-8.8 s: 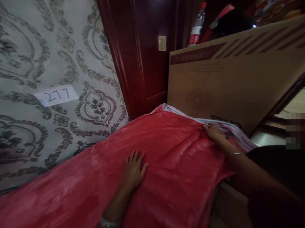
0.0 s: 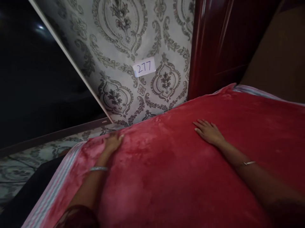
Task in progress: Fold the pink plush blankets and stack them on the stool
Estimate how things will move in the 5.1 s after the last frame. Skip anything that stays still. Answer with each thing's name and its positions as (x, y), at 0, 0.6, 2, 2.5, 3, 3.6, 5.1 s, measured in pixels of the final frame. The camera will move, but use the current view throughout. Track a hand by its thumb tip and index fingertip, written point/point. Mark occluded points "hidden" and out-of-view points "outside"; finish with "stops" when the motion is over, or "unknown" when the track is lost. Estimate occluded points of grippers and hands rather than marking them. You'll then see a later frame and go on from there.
pink plush blanket: (186, 158) (200, 178) stops
left hand: (125, 136)/(122, 132) (165, 145)/(162, 135) (80, 185)/(78, 181) (169, 195)/(162, 171) (54, 225)/(50, 219) (180, 179)/(170, 158) outside
right hand: (195, 128)/(192, 123) (201, 124)/(197, 121) (208, 126)/(202, 123) (194, 161)/(185, 149) (194, 161)/(185, 149) (194, 160)/(185, 149) (196, 161)/(188, 149)

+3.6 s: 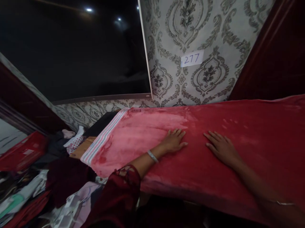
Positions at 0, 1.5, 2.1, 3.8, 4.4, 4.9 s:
left hand: (188, 146)/(186, 134) (126, 159)/(125, 148) (157, 144)/(158, 135) (130, 115)/(129, 114) (149, 118)/(145, 114) (157, 119)/(155, 115)

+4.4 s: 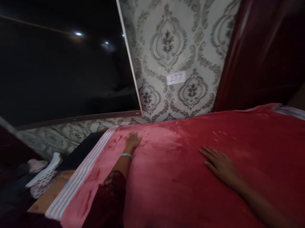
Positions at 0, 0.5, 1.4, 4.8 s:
left hand: (141, 137)/(137, 133) (150, 138)/(148, 133) (180, 146)/(178, 140) unknown
right hand: (202, 160)/(198, 150) (203, 157)/(197, 147) (292, 158)/(283, 148) unknown

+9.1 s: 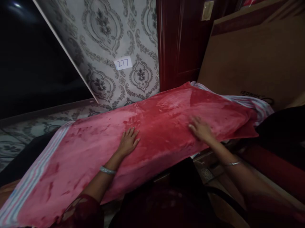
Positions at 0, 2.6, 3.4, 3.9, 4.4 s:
left hand: (139, 138)/(138, 131) (133, 142)/(134, 134) (113, 155)/(109, 148) (131, 156)/(128, 147) (137, 150)/(133, 139)
right hand: (189, 125)/(190, 119) (189, 114)/(188, 111) (199, 126)/(198, 123) (185, 135)/(182, 129) (167, 140)/(161, 132)

